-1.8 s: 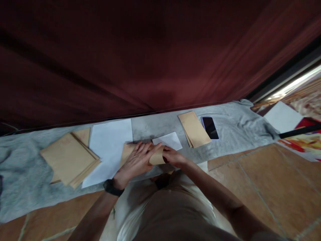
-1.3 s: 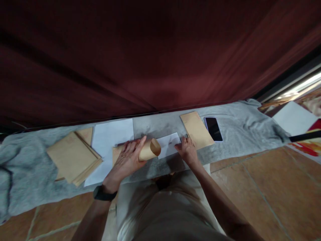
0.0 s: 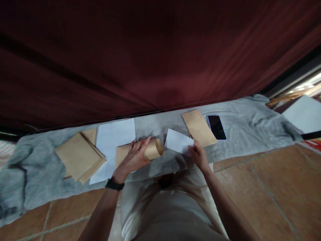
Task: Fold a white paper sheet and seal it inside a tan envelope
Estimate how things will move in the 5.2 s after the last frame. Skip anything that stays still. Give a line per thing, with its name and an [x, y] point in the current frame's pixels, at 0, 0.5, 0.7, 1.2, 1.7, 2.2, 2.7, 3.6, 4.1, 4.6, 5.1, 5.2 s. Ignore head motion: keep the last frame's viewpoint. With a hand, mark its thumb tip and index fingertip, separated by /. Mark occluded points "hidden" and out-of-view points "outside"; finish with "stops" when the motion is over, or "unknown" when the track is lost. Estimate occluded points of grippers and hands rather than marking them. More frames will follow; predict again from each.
tan envelope: [141, 152] [140, 152] [140, 152] [143, 151] [152, 148] [158, 144] [159, 138] stops
folded white paper sheet: [179, 143] [174, 150] [173, 150] [170, 148] [174, 146] [180, 142] [180, 143] hidden hidden hidden hidden hidden
left hand: [148, 159]/[149, 138] [148, 160]/[149, 138] [149, 159]/[150, 138] [153, 159]/[155, 137] [159, 157]/[164, 137] [164, 155]/[170, 136] [164, 150]/[162, 149] unknown
right hand: [189, 147]/[187, 145] [187, 151]/[181, 148] [185, 150]/[180, 150] [181, 148]/[184, 155] [175, 148]/[171, 151] [178, 144]/[179, 153] [178, 144]/[174, 149] [167, 149]/[168, 154] [167, 150]/[168, 154] [168, 154]/[168, 155] [178, 154]/[174, 153] [181, 154]/[175, 150]

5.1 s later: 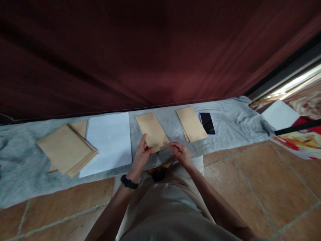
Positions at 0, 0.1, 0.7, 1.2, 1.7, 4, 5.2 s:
left hand: [155, 148]/[145, 135] [154, 148]/[145, 134] [148, 149]/[147, 136] [155, 151]/[158, 146] [152, 151]/[157, 145] [158, 143]/[150, 132] [155, 148]/[154, 139]
right hand: [172, 147]/[168, 146] [174, 146]/[169, 143] [164, 151]/[158, 147] [163, 148]/[159, 146] [162, 145]/[159, 145] [164, 145]/[158, 137] [173, 147]/[172, 143]

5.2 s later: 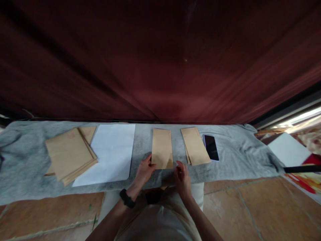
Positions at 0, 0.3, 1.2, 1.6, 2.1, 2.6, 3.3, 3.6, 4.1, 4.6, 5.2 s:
tan envelope: [162, 148] [162, 147] [162, 148] [162, 148] [162, 149] [162, 148] [160, 145] [156, 144] [161, 148] stops
left hand: [155, 166]/[156, 155] [155, 165]/[153, 154] [162, 182]/[162, 169] [161, 180]/[164, 169] [161, 180]/[162, 169] [156, 179]/[159, 169] [156, 169]/[161, 162] [157, 158]/[156, 156] [163, 169]/[164, 173] [163, 182]/[169, 168] [160, 183]/[167, 170]
right hand: [175, 169]/[174, 163] [162, 179]/[159, 168] [167, 182]/[163, 170] [167, 181]/[165, 169] [171, 180]/[168, 168] [173, 177]/[170, 167] [171, 163]/[168, 160] [171, 158]/[165, 158] [169, 163]/[167, 163] [171, 164]/[170, 160] [164, 181]/[160, 170]

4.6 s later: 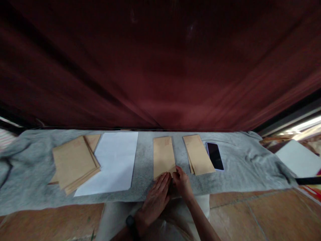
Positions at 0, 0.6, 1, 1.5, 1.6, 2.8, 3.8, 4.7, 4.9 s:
tan envelope: [164, 156] [165, 157] [165, 157] [164, 157] [164, 157] [164, 157] [165, 154] [164, 149] [163, 147]
left hand: [166, 193]/[172, 178] [162, 194]/[170, 180] [161, 194]/[164, 180] [161, 191]/[165, 180] [160, 191]/[165, 180] [154, 177]/[153, 167] [163, 174]/[160, 170] [161, 170]/[161, 166] [162, 169]/[161, 165]
right hand: [175, 174]/[173, 169] [167, 192]/[162, 180] [168, 191]/[166, 179] [170, 192]/[167, 178] [169, 191]/[165, 178] [174, 183]/[167, 179] [172, 174]/[170, 172] [171, 168]/[171, 170] [171, 168]/[170, 168]

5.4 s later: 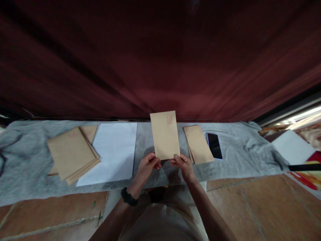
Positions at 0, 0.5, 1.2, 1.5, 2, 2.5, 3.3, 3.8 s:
tan envelope: [165, 135] [162, 134] [164, 135] [164, 136] [162, 143] stops
left hand: [161, 158]/[159, 160] [167, 158]/[164, 157] [167, 158]/[165, 157] [164, 159]/[163, 156] [161, 160]/[158, 159] [151, 161]/[150, 156] [161, 174]/[161, 163] [158, 172]/[161, 162]
right hand: [175, 156]/[174, 158] [171, 158]/[170, 158] [174, 154]/[173, 158] [176, 155]/[174, 159] [177, 160]/[175, 156] [162, 173]/[159, 163] [172, 170]/[168, 160] [164, 170]/[161, 160]

